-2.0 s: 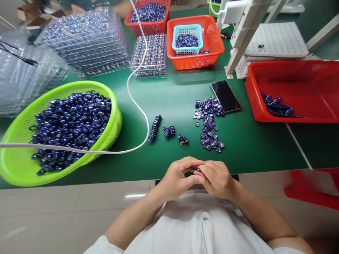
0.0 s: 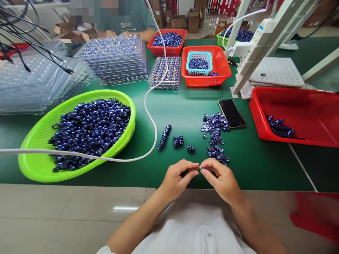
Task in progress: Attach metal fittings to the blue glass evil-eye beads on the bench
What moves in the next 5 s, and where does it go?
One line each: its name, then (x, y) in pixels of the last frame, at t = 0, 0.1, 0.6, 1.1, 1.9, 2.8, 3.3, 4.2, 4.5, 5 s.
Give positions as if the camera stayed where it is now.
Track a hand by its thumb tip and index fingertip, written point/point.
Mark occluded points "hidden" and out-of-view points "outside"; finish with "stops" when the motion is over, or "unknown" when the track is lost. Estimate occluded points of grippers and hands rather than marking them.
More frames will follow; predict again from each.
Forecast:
blue bead cap with gold metal fitting: (199, 169) (203, 171) (201, 185) (205, 175) (208, 173) (201, 174) (204, 170) (201, 169) (199, 170) (199, 173)
blue bead shell with loop: (189, 147) (189, 147) (189, 147) (189, 147) hidden (200, 159) (201, 169) (200, 170) stops
left hand: (197, 173)/(200, 167) (200, 175)/(202, 169) (206, 182)/(207, 180) (205, 179)/(202, 170) (184, 154)/(187, 153) (200, 164)/(201, 158) (201, 173)/(204, 166) (201, 174)/(204, 168) (199, 169)/(200, 165) (199, 169)/(199, 169)
right hand: (203, 169)/(202, 171) (209, 170)/(205, 170) (207, 184)/(201, 178) (211, 177)/(208, 177) (213, 175)/(212, 176) (206, 176)/(204, 176) (208, 170)/(207, 173) (201, 169)/(204, 171) (203, 168)/(202, 169) (205, 178)/(204, 174)

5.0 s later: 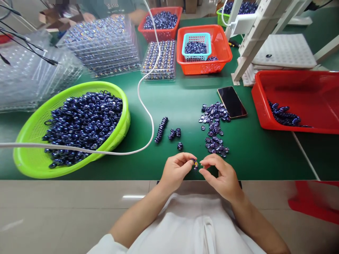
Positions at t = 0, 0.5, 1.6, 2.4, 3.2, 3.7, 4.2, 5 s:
blue bead cap with gold metal fitting: (196, 165) (199, 164) (201, 167) (203, 171) (201, 169) (201, 170) (199, 172) (204, 157)
blue bead shell with loop: (194, 162) (198, 162) (198, 161) (203, 163) (201, 163) (200, 159) stops
right hand: (202, 170)/(201, 166) (205, 167)/(200, 166) (206, 168)/(205, 170) (209, 171)/(204, 170) (208, 168)/(205, 166) (208, 172)/(205, 172) (205, 173)/(200, 173) (208, 164)/(205, 160)

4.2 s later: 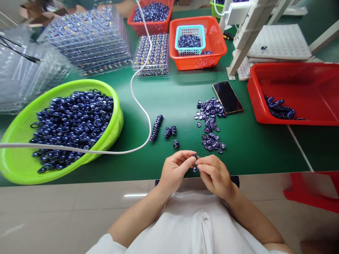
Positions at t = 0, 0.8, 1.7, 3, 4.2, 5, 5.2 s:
blue bead cap with gold metal fitting: (195, 169) (200, 154) (200, 161) (197, 165) (198, 167) stops
left hand: (196, 157)/(196, 155) (196, 158)/(195, 155) (197, 158)/(197, 155) (196, 163)/(199, 159) (197, 165)/(200, 162) (197, 166)/(199, 162) (197, 164)/(198, 160)
right hand: (202, 170)/(196, 171) (204, 161)/(201, 157) (206, 163)/(202, 159) (204, 165)/(201, 163) (206, 167)/(200, 167) (203, 164)/(201, 162) (203, 165)/(200, 164)

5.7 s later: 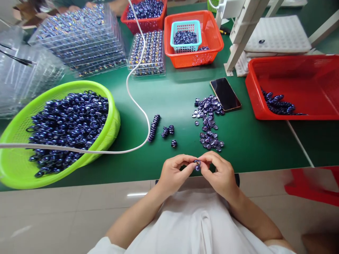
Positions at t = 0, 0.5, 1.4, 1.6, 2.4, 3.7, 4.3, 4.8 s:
blue bead cap with gold metal fitting: (198, 167) (197, 168) (195, 161) (193, 162) (195, 161) (196, 160) (196, 171) (197, 169)
left hand: (197, 164)/(198, 162) (197, 165)/(199, 164) (197, 157)/(196, 154) (195, 158)/(194, 155) (193, 159)/(195, 154) (197, 166)/(196, 158) (196, 163)/(196, 163) (203, 176)/(204, 164)
right hand: (202, 162)/(199, 163) (202, 162)/(200, 164) (208, 162)/(205, 163) (202, 161)/(199, 159) (199, 159)/(195, 156) (202, 160)/(197, 157) (199, 166)/(196, 162) (199, 172)/(196, 172)

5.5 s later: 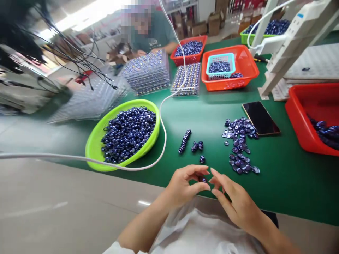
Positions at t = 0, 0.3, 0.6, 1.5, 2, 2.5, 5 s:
left hand: (211, 187)/(208, 169) (134, 134)/(132, 129) (162, 141)/(165, 134) (191, 145)/(194, 133) (186, 139)/(186, 138) (185, 141)/(186, 136) unknown
right hand: (218, 189)/(212, 172) (221, 188)/(213, 178) (220, 185)/(212, 181) (203, 125)/(200, 126) unknown

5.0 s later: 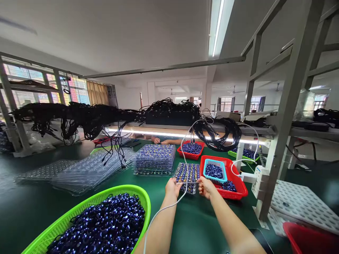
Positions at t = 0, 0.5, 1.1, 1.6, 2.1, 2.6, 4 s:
clear plastic bead tray: hidden (186, 173) (190, 173) (217, 244) outside outside outside

